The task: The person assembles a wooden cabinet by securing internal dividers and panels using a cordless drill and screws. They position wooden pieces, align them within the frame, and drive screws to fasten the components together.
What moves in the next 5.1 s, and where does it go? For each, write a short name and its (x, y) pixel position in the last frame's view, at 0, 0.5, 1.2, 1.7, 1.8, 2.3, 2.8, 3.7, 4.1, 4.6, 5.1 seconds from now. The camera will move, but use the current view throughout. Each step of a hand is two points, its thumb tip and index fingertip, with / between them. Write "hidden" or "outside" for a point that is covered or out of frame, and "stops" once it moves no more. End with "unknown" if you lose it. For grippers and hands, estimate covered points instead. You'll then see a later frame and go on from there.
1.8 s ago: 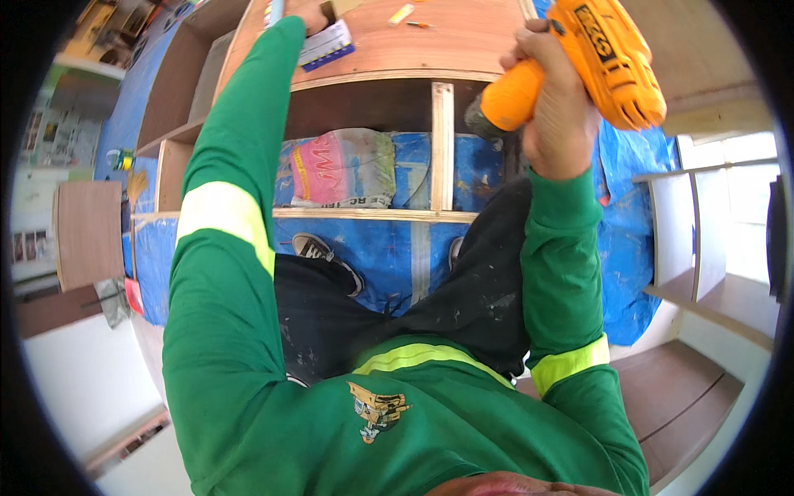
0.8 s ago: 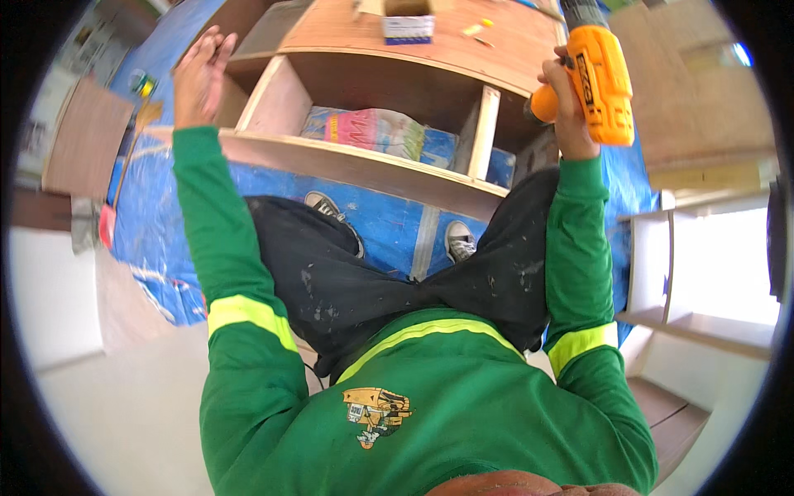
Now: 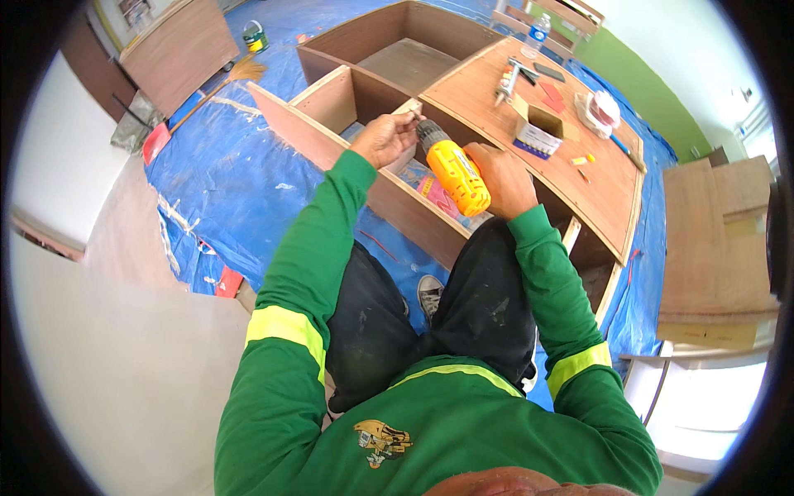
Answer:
orange cordless drill: (455, 171) (449, 184) (449, 181) (435, 144) (404, 108) (396, 89) (388, 90) hidden hidden hidden hidden
left hand: (410, 114)/(417, 111) (408, 124)/(417, 124) (409, 120)/(418, 120) (417, 115)/(421, 117) (405, 102)/(410, 102) (400, 94)/(409, 95) (406, 100)/(414, 102) (391, 89)/(391, 87) (401, 86)/(398, 82) (402, 86)/(400, 79) (398, 94)/(399, 78)
right hand: (465, 178)/(467, 159) (455, 189)/(459, 172) (456, 186)/(461, 169) (439, 152)/(450, 144) (423, 126)/(435, 119) (409, 88)/(417, 85) (413, 104)/(415, 95) (410, 99)/(414, 97) (405, 102)/(413, 99) (405, 101)/(411, 100) (410, 102)/(419, 99)

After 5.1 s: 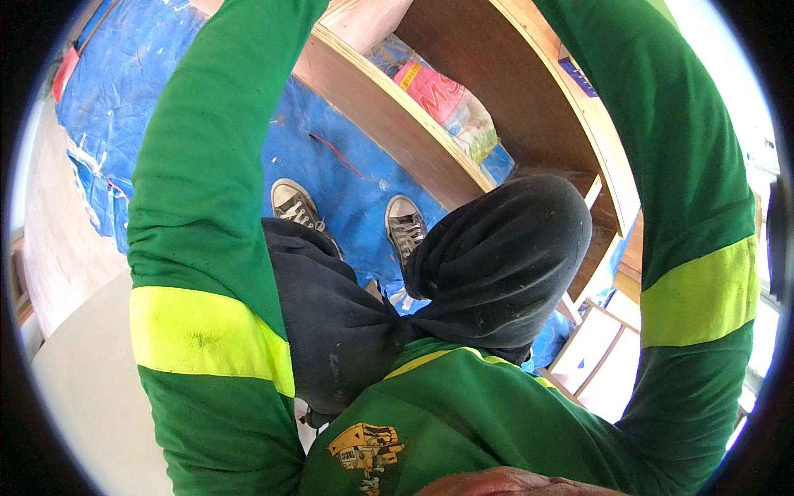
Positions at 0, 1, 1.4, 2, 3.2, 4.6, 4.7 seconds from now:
orange cordless drill: hidden hidden hidden (711, 52) (706, 215) (693, 57) outside
left hand: outside outside outside outside (594, 55)/(590, 52) (155, 140)/(173, 133) (186, 172)/(198, 174)

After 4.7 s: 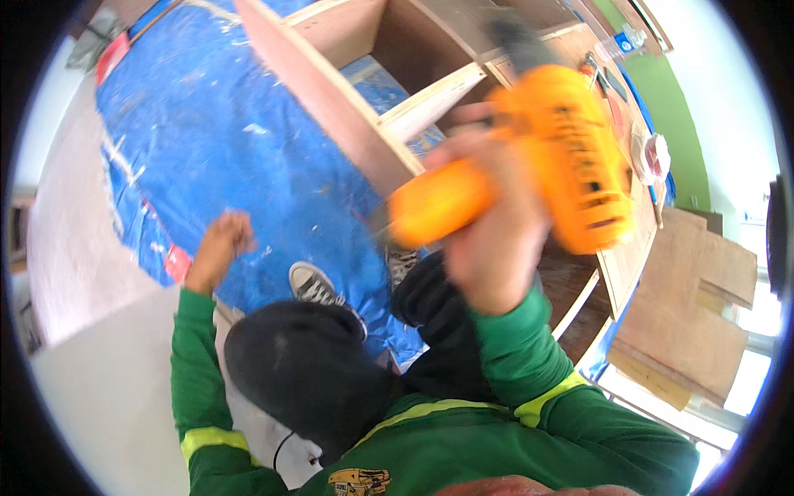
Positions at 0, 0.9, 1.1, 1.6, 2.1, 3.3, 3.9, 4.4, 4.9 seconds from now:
orange cordless drill: (558, 149) (366, 154) (375, 170) (362, 157) (290, 98) (390, 151) (431, 103) (390, 128) (380, 120)
left hand: (238, 222)/(248, 226) (363, 323)/(368, 332) (392, 273)/(397, 282) (331, 256)/(335, 265) (286, 216)/(290, 225) (227, 94)/(232, 98) outside outside outside/(388, 7)
right hand: (481, 145)/(476, 122) (323, 184)/(331, 177) (334, 194)/(343, 188) (325, 173)/(329, 169) (275, 102)/(292, 99) (396, 143)/(411, 123) (407, 99)/(431, 82) (389, 123)/(410, 97) (380, 116)/(397, 93)

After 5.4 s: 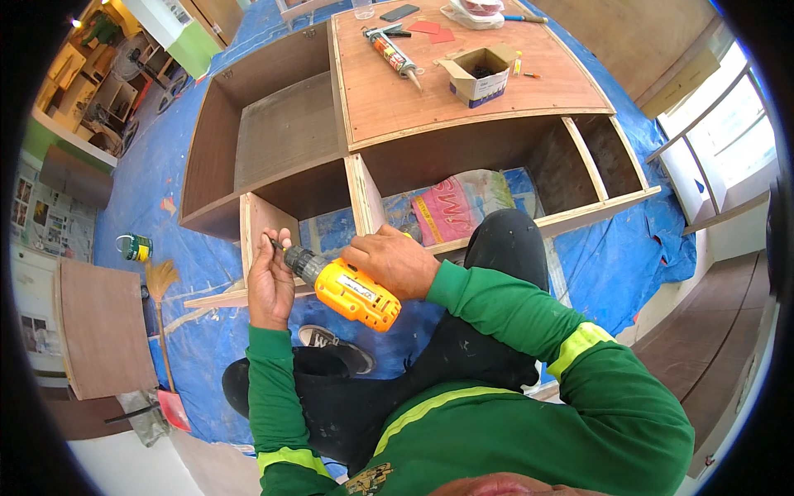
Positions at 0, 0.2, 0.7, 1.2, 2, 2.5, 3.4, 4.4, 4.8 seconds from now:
orange cordless drill: (350, 290) (343, 289) (283, 270) (236, 250) (237, 239) (235, 230) stops
small black screw: (273, 242) (281, 241) (259, 222) (244, 209) (246, 202) (243, 202) (243, 202) hidden hidden
left hand: (262, 240)/(270, 232) (271, 235)/(280, 226) (261, 213)/(268, 214) (237, 212)/(248, 208) (236, 205)/(248, 208) (240, 223)/(227, 233) (233, 225)/(225, 231) stops
right hand: (359, 280)/(348, 263) (355, 279)/(347, 261) (305, 265)/(304, 252) (259, 250)/(258, 239) (259, 243)/(259, 234) (256, 247)/(255, 239) (254, 245)/(254, 239) stops

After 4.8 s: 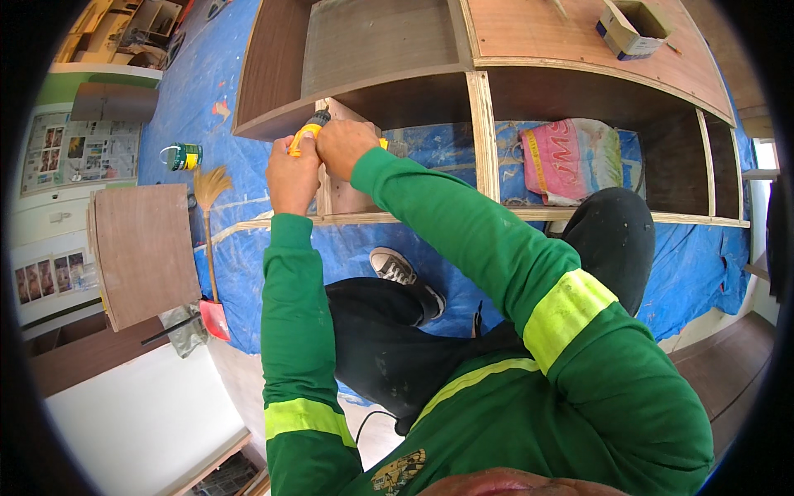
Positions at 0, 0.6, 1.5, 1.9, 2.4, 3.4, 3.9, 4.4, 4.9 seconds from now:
orange cordless drill: (309, 135) (308, 135) (601, 60) (674, 101) (685, 86) (664, 89) (645, 68) (668, 77) (694, 136)
left hand: (308, 134)/(299, 142) (307, 134)/(300, 143) (342, 103)/(325, 113) (339, 97)/(323, 108) (342, 106)/(317, 110) (314, 98)/(305, 110) (332, 146)/(308, 136) (332, 186)/(312, 174) (334, 175)/(326, 168)
right hand: (333, 157)/(332, 151) (332, 154)/(331, 149) (566, 104)/(559, 76) (630, 132)/(633, 109) (644, 89)/(637, 78) (628, 103)/(609, 90) (604, 83)/(602, 82) (630, 67)/(630, 69) (680, 109)/(674, 107)

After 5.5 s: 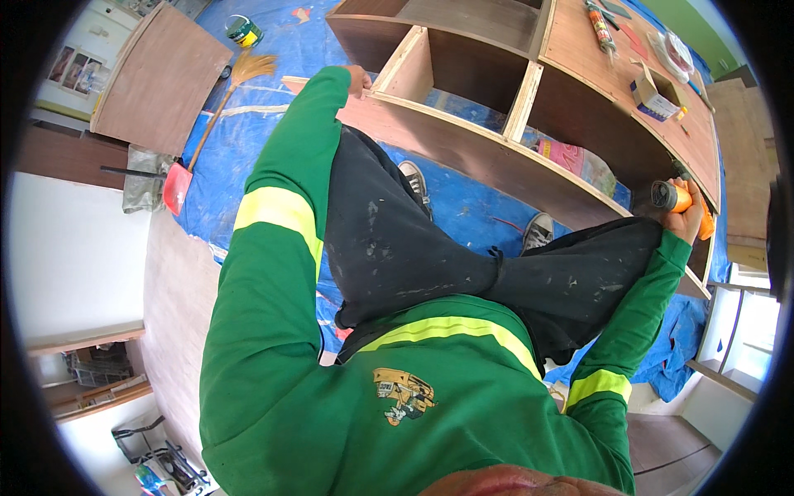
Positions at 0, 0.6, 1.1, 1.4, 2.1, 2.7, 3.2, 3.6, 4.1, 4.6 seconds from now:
orange cordless drill: (689, 202) (691, 201) (677, 184) (674, 181) (675, 180) (671, 171) (675, 170) (669, 162) stops
left hand: (357, 100)/(368, 90) (363, 95)/(370, 89) (364, 96)/(364, 91) (363, 96)/(364, 90) (363, 96)/(364, 91) (453, 120)/(452, 99) (506, 151)/(492, 136) (500, 141)/(494, 135) (500, 140)/(497, 134) (614, 365)/(622, 356)
right hand: (689, 180)/(684, 180) (685, 174)/(679, 175) (670, 154)/(666, 155) (669, 153)/(665, 154) (668, 152)/(664, 153) (667, 148)/(663, 150) (662, 144)/(660, 146) (658, 137)/(656, 139) (658, 136)/(654, 138) (648, 129)/(645, 132)

